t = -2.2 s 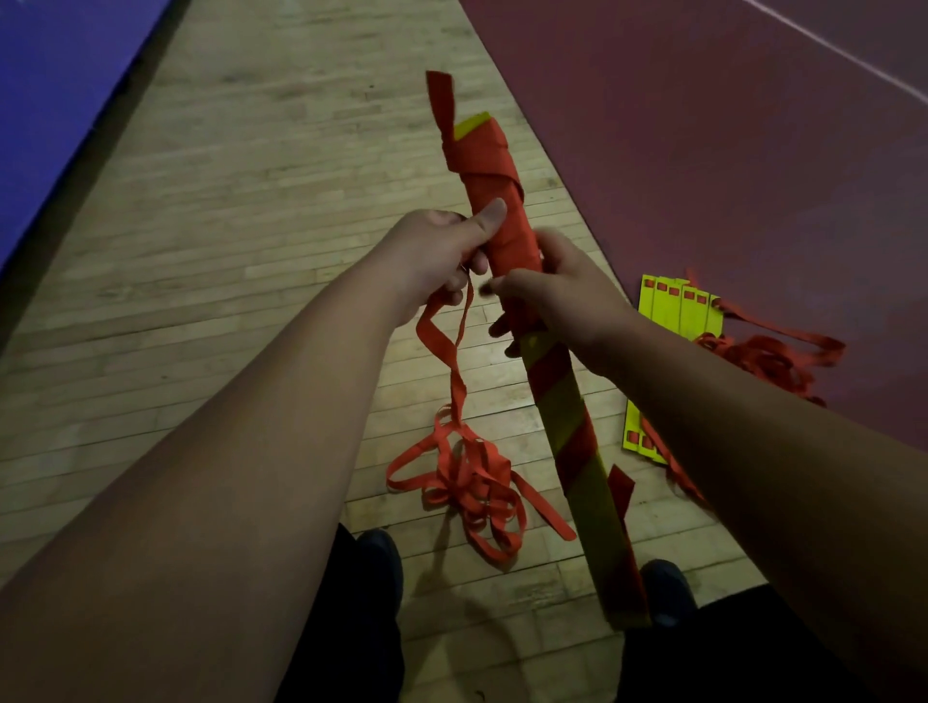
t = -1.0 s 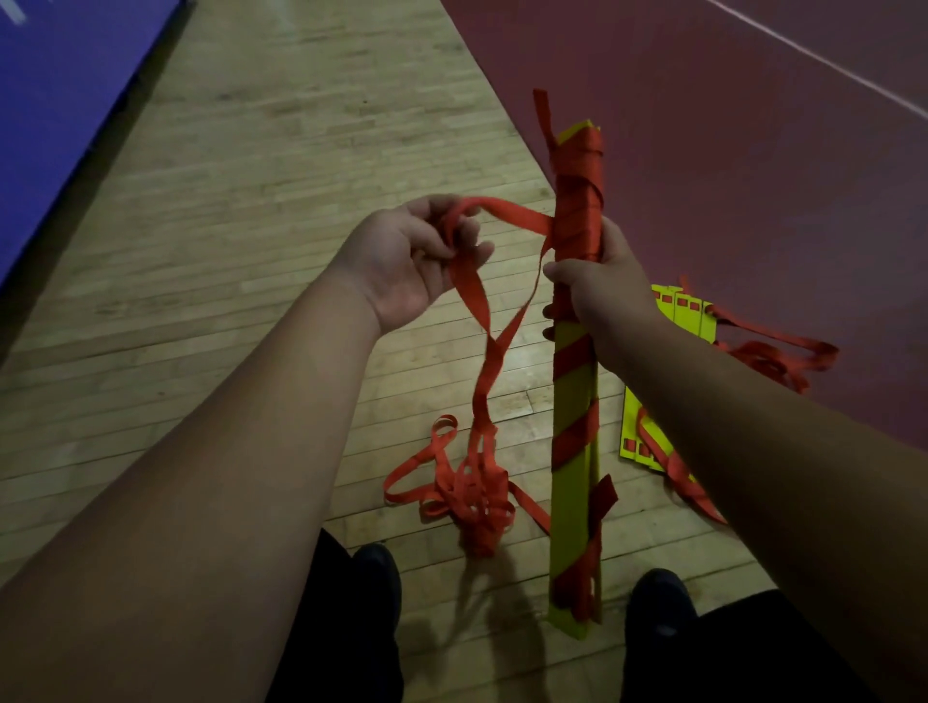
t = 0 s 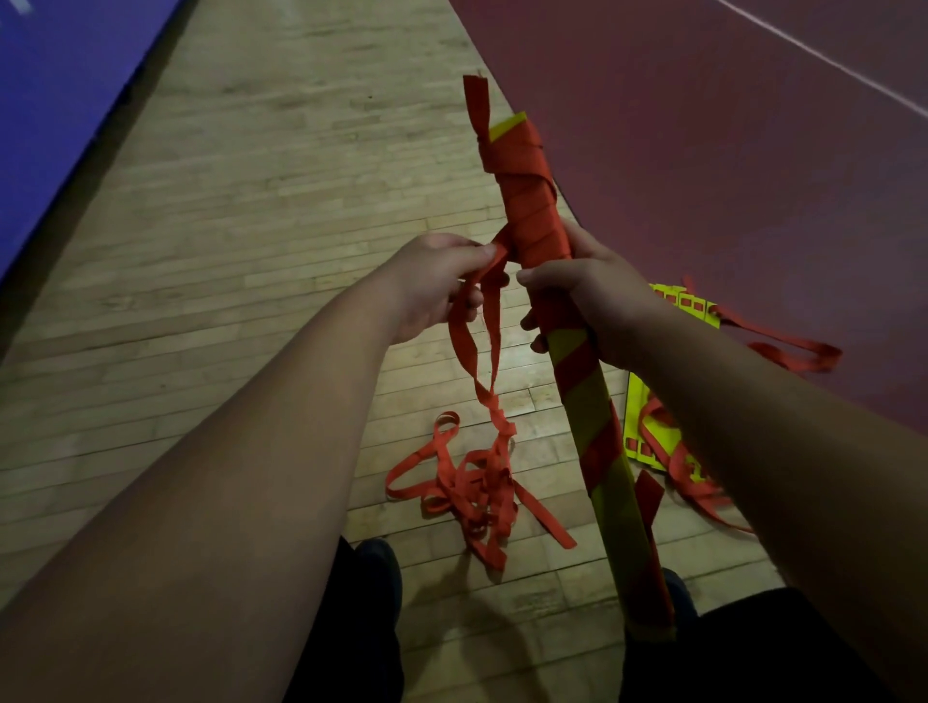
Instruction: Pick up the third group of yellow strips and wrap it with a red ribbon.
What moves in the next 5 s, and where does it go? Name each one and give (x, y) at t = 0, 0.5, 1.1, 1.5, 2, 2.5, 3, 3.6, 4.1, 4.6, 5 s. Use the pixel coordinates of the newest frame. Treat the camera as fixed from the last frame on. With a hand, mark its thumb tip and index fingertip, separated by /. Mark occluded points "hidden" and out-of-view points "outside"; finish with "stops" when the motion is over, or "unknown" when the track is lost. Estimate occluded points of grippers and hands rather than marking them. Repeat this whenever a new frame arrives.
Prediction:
bundle of yellow strips: (573, 359) (582, 367) (580, 377) (582, 375) (555, 377) (529, 333) (531, 328) (526, 322) (525, 320) (551, 358) (551, 371)
red ribbon: (497, 428) (500, 431) (494, 434) (490, 435) (480, 433) (485, 427) (459, 436) (471, 437) (471, 442) (484, 451) (472, 454)
left hand: (492, 253)/(492, 262) (493, 265)/(496, 284) (486, 263)/(493, 270) (495, 261)/(505, 283) (515, 240)/(493, 297) (449, 179)/(460, 243) (491, 229)/(489, 291) (460, 199)/(465, 234) (506, 235)/(502, 292) (554, 274)/(534, 320) (578, 336)/(532, 375)
right hand: (520, 284)/(517, 240) (526, 294)/(524, 243) (521, 308)/(519, 256) (527, 310)/(525, 256) (502, 335)/(502, 292) (493, 319)/(476, 332) (510, 341)/(524, 321) (500, 321)/(485, 339) (504, 342)/(515, 313) (555, 217)/(522, 244) (560, 250)/(573, 250)

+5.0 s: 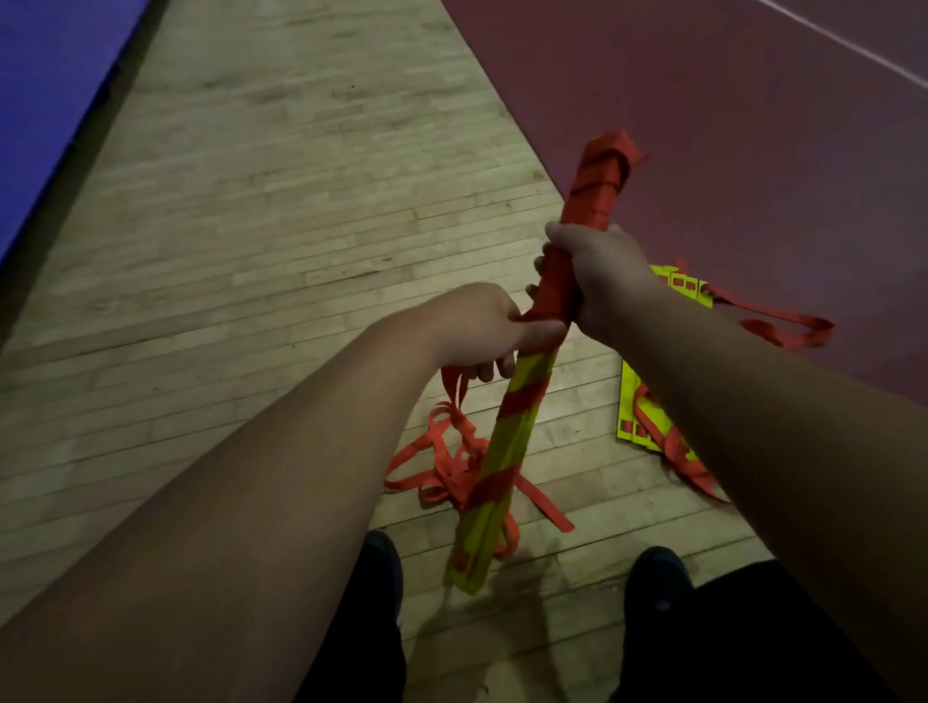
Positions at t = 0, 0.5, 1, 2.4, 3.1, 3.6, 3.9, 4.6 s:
bundle of yellow strips: (536, 355) (548, 350) (544, 350) (524, 361) (556, 378) (532, 389) (554, 365) (561, 365)
red ribbon: (460, 442) (480, 444) (474, 441) (462, 447) (478, 448) (467, 458) (489, 450) (488, 449)
left hand: (561, 319)/(517, 360) (564, 337)/(531, 354) (576, 339)/(527, 364) (551, 357)/(518, 362) (599, 368)/(534, 376) (572, 380)/(516, 366) (576, 330)/(546, 363) (564, 340)/(540, 355)
right hand: (540, 233)/(554, 231) (538, 211)/(520, 221) (542, 240)/(558, 233) (539, 238)/(554, 252) (546, 233)/(577, 252) (558, 266)/(568, 283) (532, 218)/(528, 249) (544, 226)/(543, 244)

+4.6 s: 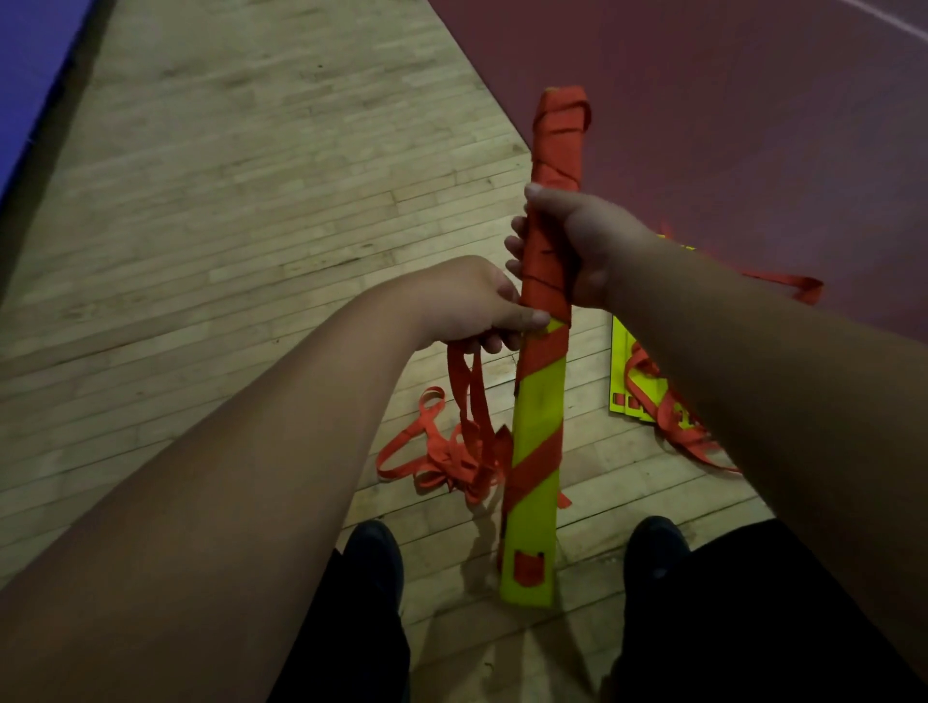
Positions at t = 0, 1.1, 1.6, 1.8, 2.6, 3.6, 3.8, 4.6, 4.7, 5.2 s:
bundle of yellow strips: (544, 341) (534, 325) (535, 319) (530, 339) (521, 362) (503, 348) (496, 347) (534, 341) (532, 346) (533, 331)
red ribbon: (473, 432) (464, 427) (475, 426) (462, 426) (453, 431) (435, 425) (436, 421) (437, 426) (439, 430) (452, 430)
left hand: (544, 315)/(521, 332) (532, 310)/(520, 321) (532, 299)/(520, 312) (526, 303)/(505, 331) (495, 323)/(512, 327) (538, 328)/(483, 348) (524, 331)/(486, 342) (530, 315)/(507, 339) (538, 320)/(509, 350) (555, 301)/(513, 332)
right hand: (517, 195)/(518, 215) (505, 200)/(493, 218) (498, 197)/(502, 199) (509, 230)/(518, 233) (522, 271)/(522, 258) (517, 269)/(517, 267) (501, 271)/(506, 269) (520, 235)/(520, 234) (519, 245)/(527, 237) (516, 212)/(519, 225)

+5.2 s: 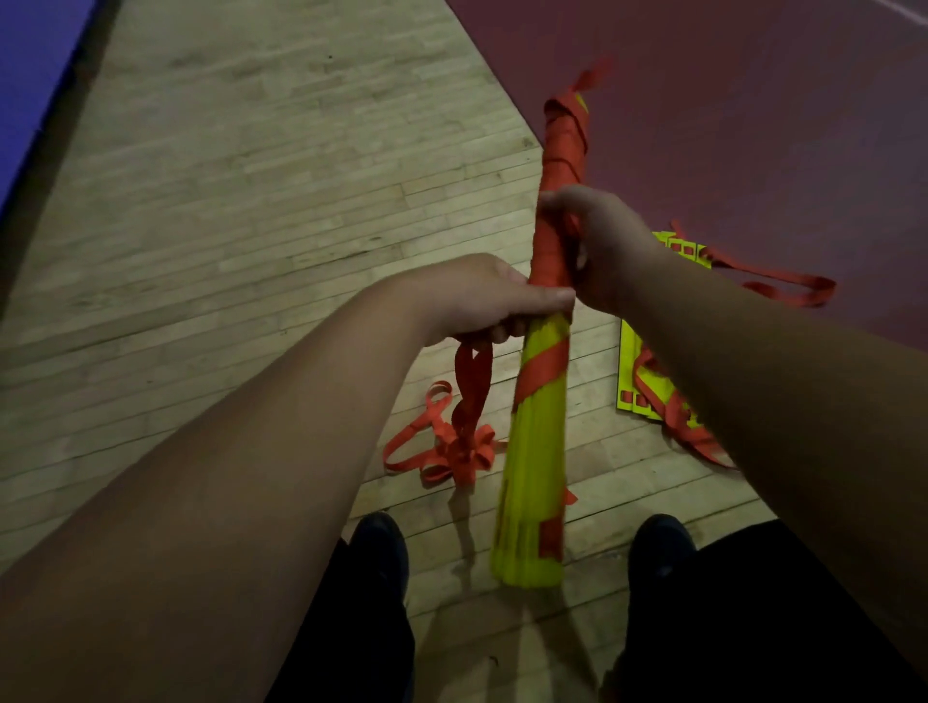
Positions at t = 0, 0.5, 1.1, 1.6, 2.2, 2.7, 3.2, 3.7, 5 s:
bundle of yellow strips: (547, 326) (545, 321) (553, 302) (544, 261) (544, 276) (552, 246) (560, 255) (585, 261) (593, 284)
red ribbon: (464, 423) (459, 422) (474, 423) (457, 413) (452, 452) (456, 427) (464, 437) (485, 431) (467, 430)
left hand: (570, 296)/(527, 327) (567, 304)/(523, 343) (570, 309)/(523, 346) (572, 260)/(534, 318) (543, 309)/(514, 342) (560, 231)/(532, 277) (584, 299)/(535, 329) (583, 271)/(546, 321) (585, 317)/(565, 340)
right hand: (531, 205)/(534, 219) (532, 236)/(545, 229) (525, 211)/(530, 219) (527, 131)/(529, 151) (511, 198)/(509, 179) (530, 152)/(537, 155) (538, 212)/(541, 212) (548, 191)/(567, 175) (548, 195)/(590, 186)

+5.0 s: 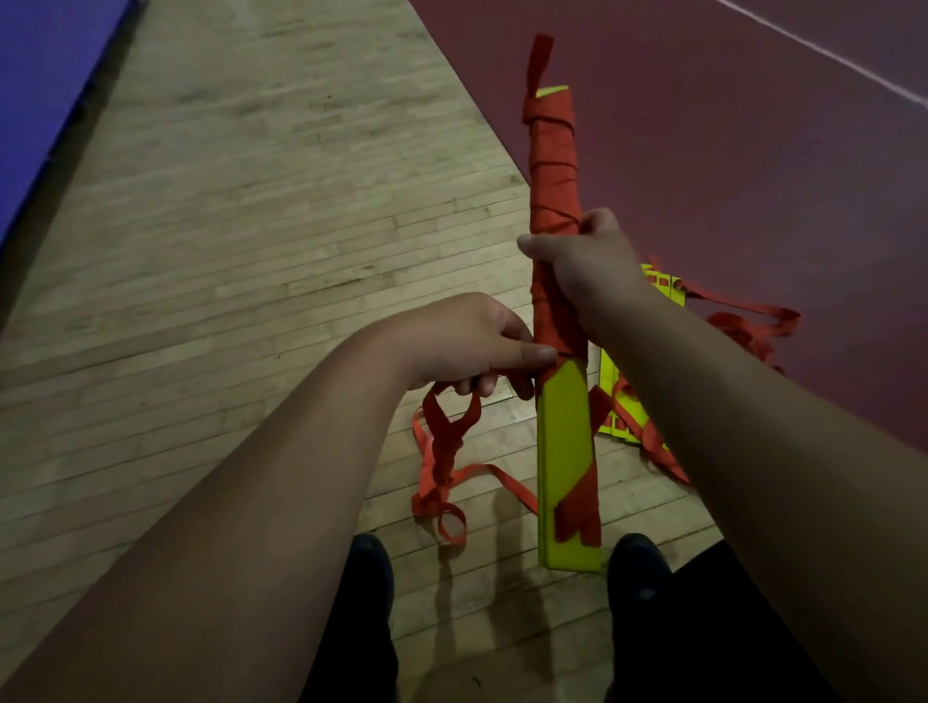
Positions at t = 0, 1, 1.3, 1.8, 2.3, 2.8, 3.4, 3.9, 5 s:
bundle of yellow strips: (558, 319) (546, 292) (559, 299) (580, 324) (572, 327) (572, 319) (583, 321) (590, 318) (597, 298)
red ribbon: (445, 449) (481, 438) (458, 431) (391, 387) (478, 416) (508, 400) (467, 408) (437, 414) (516, 413)
left hand: (549, 349)/(533, 369) (568, 277)/(537, 341) (540, 309)/(520, 345) (433, 310)/(422, 310) (504, 366)/(510, 332) (507, 318)/(529, 275) (534, 296)/(533, 315) (527, 329)/(516, 328) (544, 340)/(545, 353)
right hand: (519, 241)/(556, 232) (520, 197)/(518, 214) (520, 226)/(538, 225) (534, 253)/(559, 249) (516, 254)/(531, 272) (527, 239)/(540, 257) (531, 241)/(543, 257) (538, 232)/(540, 247) (557, 208)/(549, 230)

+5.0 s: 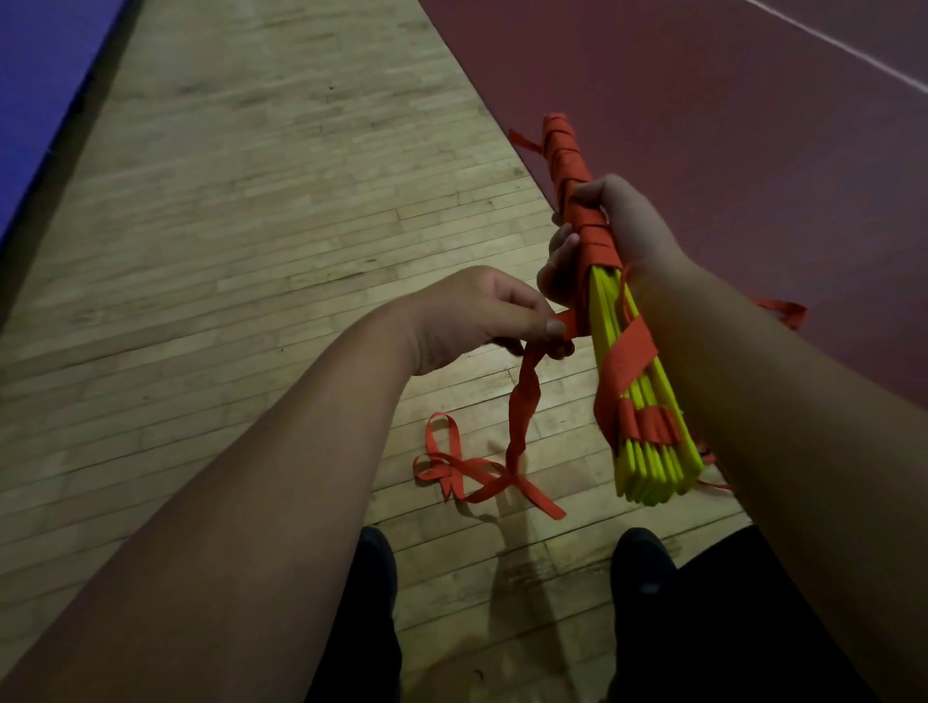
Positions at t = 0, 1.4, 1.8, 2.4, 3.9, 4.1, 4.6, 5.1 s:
bundle of yellow strips: (605, 290) (567, 243) (575, 248) (575, 263) (572, 253) (567, 279) (563, 236) (565, 273)
red ribbon: (522, 406) (456, 449) (485, 419) (465, 454) (461, 415) (450, 458) (471, 385) (448, 431)
left hand: (551, 332)/(552, 346) (578, 350)/(526, 356) (574, 320)/(546, 343) (575, 370)/(527, 361) (579, 337)/(522, 358) (569, 378)/(499, 370) (579, 315)/(544, 340) (569, 369)/(499, 366)
right hand: (565, 198)/(556, 221) (527, 232)/(566, 212) (564, 151)/(552, 184) (558, 225)/(576, 230) (538, 212)/(542, 217) (550, 261)/(565, 249) (552, 179)/(551, 204) (539, 227)/(552, 255)

